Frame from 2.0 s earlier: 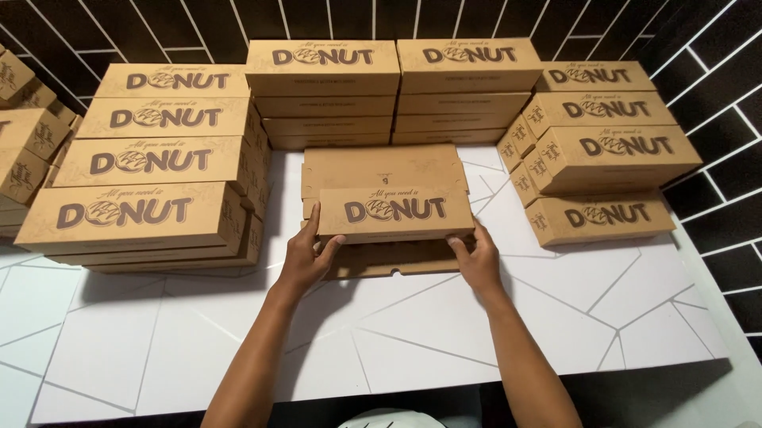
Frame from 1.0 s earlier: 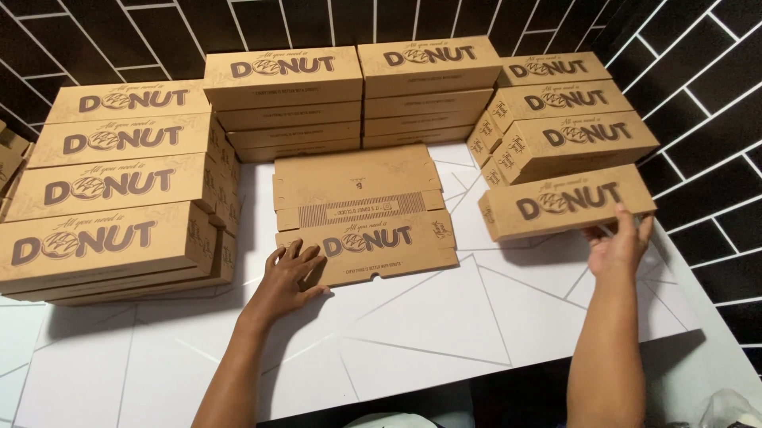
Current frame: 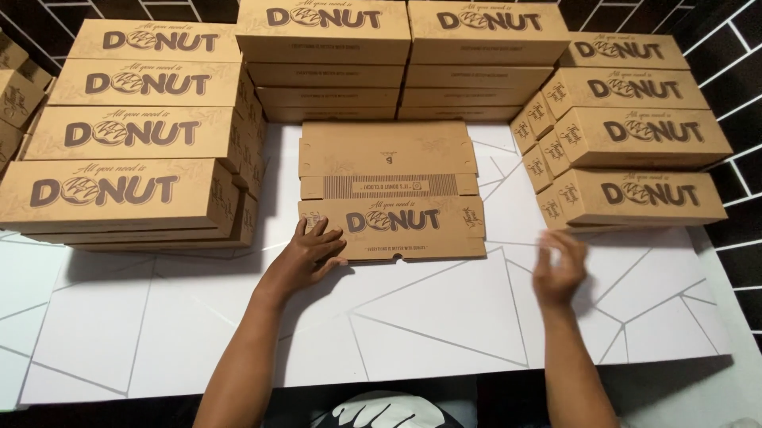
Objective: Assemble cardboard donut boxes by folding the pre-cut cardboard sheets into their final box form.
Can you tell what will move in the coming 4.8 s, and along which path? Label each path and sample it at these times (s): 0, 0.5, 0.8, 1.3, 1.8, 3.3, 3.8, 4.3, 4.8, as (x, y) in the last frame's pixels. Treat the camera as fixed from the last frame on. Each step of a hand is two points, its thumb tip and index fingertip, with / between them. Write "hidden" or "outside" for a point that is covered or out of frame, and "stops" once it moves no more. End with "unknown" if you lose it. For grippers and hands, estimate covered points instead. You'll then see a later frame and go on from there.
pre-cut cardboard donut box sheet: (389, 187) (389, 193) (385, 193) (383, 188) (382, 188) (382, 218) (387, 250) (377, 319) (381, 269)
left hand: (348, 261)/(345, 245) (341, 250)/(343, 239) (344, 251)/(345, 238) (349, 254)/(348, 234) (329, 241)/(333, 230) (317, 233)/(322, 217) (317, 262)/(323, 243) (307, 291)/(315, 266) (305, 245)/(305, 235)
right hand: (543, 240)/(540, 242) (441, 261)/(447, 238) (444, 256)/(449, 237) (449, 243)/(435, 232) (457, 244)/(440, 229) (462, 227)/(462, 209) (473, 252)/(468, 234) (489, 284)/(487, 267) (500, 227)/(515, 235)

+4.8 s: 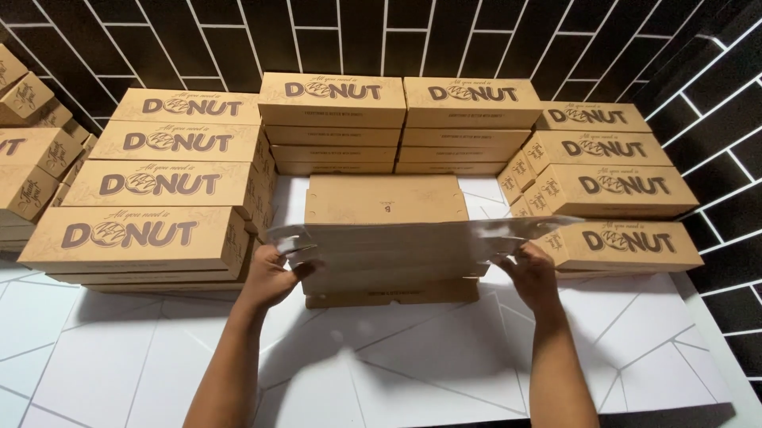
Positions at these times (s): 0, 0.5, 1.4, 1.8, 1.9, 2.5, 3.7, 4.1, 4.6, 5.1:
pre-cut cardboard donut box sheet: (399, 247) (406, 270) (390, 238) (392, 233) (392, 233) (392, 232) (393, 222) stops
left hand: (319, 269)/(319, 259) (324, 272)/(324, 258) (321, 249)/(307, 222) (327, 247)/(318, 225) (327, 249)/(320, 231) (346, 297)/(348, 288) (348, 263)/(353, 254) (384, 288)/(385, 267) (398, 293)/(396, 269) (348, 284)/(349, 268)
right hand: (495, 257)/(509, 264) (484, 262)/(488, 253) (472, 254)/(481, 239) (475, 248)/(482, 238) (478, 248)/(483, 240) (462, 298)/(455, 285) (457, 264)/(452, 257) (440, 273)/(436, 263) (396, 287)/(398, 266) (420, 289)/(426, 270)

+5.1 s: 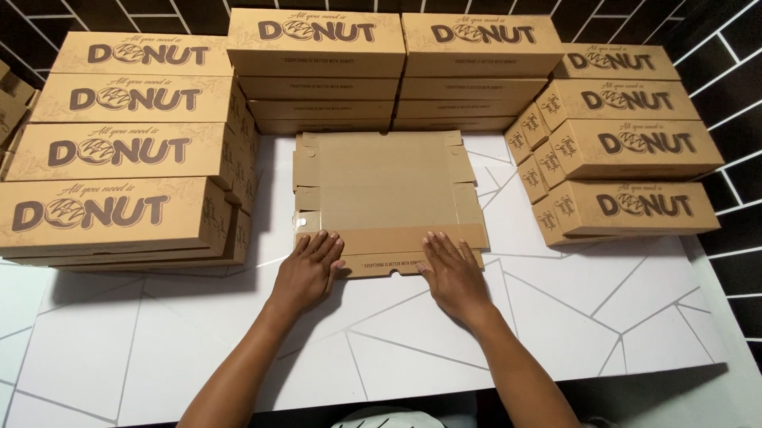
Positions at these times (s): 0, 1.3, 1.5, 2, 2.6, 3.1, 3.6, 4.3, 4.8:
left hand: (341, 261)/(341, 242) (373, 245)/(372, 227) (385, 243)/(383, 226) (355, 246)/(355, 230) (354, 247)/(354, 230) (395, 244)/(394, 227) (370, 249)/(371, 232) (407, 248)/(405, 232) (339, 247)/(336, 233)
right hand: (419, 265)/(425, 243) (428, 255)/(432, 235) (429, 256)/(432, 235) (401, 260)/(406, 237) (428, 254)/(433, 233) (435, 255)/(442, 235) (380, 261)/(382, 239) (437, 257)/(442, 237) (440, 257)/(444, 237)

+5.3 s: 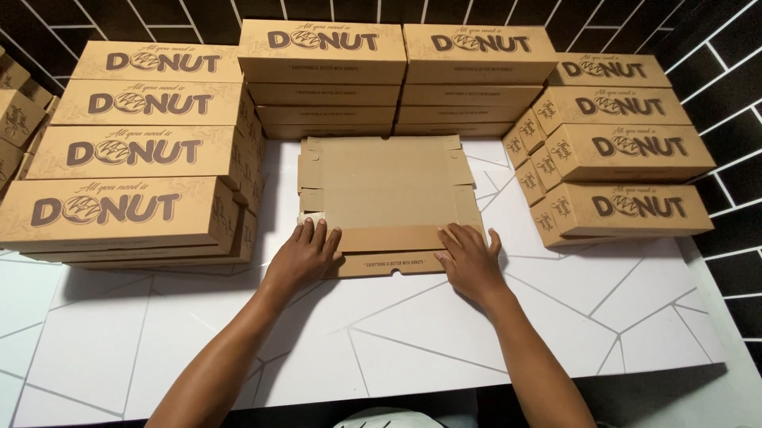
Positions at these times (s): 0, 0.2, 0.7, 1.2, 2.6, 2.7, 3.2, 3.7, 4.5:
pre-cut cardboard donut box sheet: (387, 194) (387, 194) (384, 201) (384, 202) (396, 200) (395, 198) (397, 200) (401, 201) (396, 197)
left hand: (340, 252)/(339, 229) (328, 252)/(332, 235) (330, 228)/(320, 227) (333, 201)/(325, 202) (388, 234)/(377, 200) (388, 234)/(377, 200) (388, 236)/(376, 201) (390, 236)/(381, 201) (386, 237)/(392, 228)
right hand: (438, 253)/(440, 235) (455, 247)/(443, 234) (461, 233)/(452, 233) (436, 212)/(433, 191) (406, 229)/(420, 199) (394, 227)/(407, 198) (418, 234)/(425, 209) (435, 253)/(435, 236) (428, 248)/(424, 234)

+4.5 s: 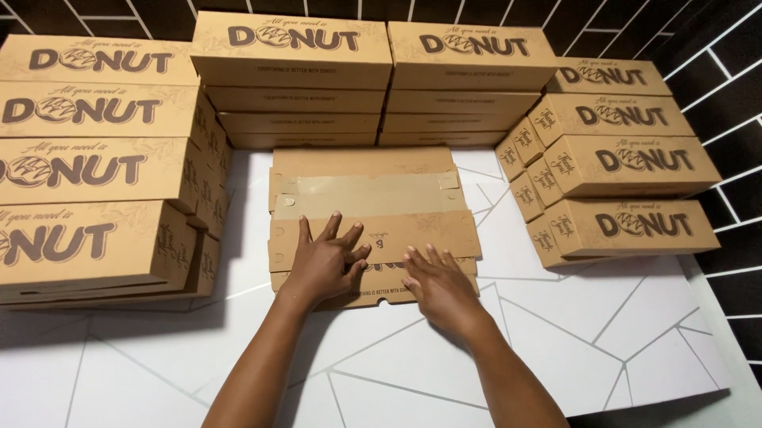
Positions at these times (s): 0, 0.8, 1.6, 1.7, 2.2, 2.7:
left hand: (361, 265)/(369, 254) (347, 270)/(351, 262) (316, 267)/(320, 256) (333, 265)/(337, 251) (345, 271)/(350, 257) (313, 267)/(317, 260)
right hand: (407, 279)/(404, 260) (407, 262)/(405, 254) (409, 263)/(403, 254) (407, 264)/(404, 252) (404, 270)/(400, 254) (432, 263)/(427, 252)

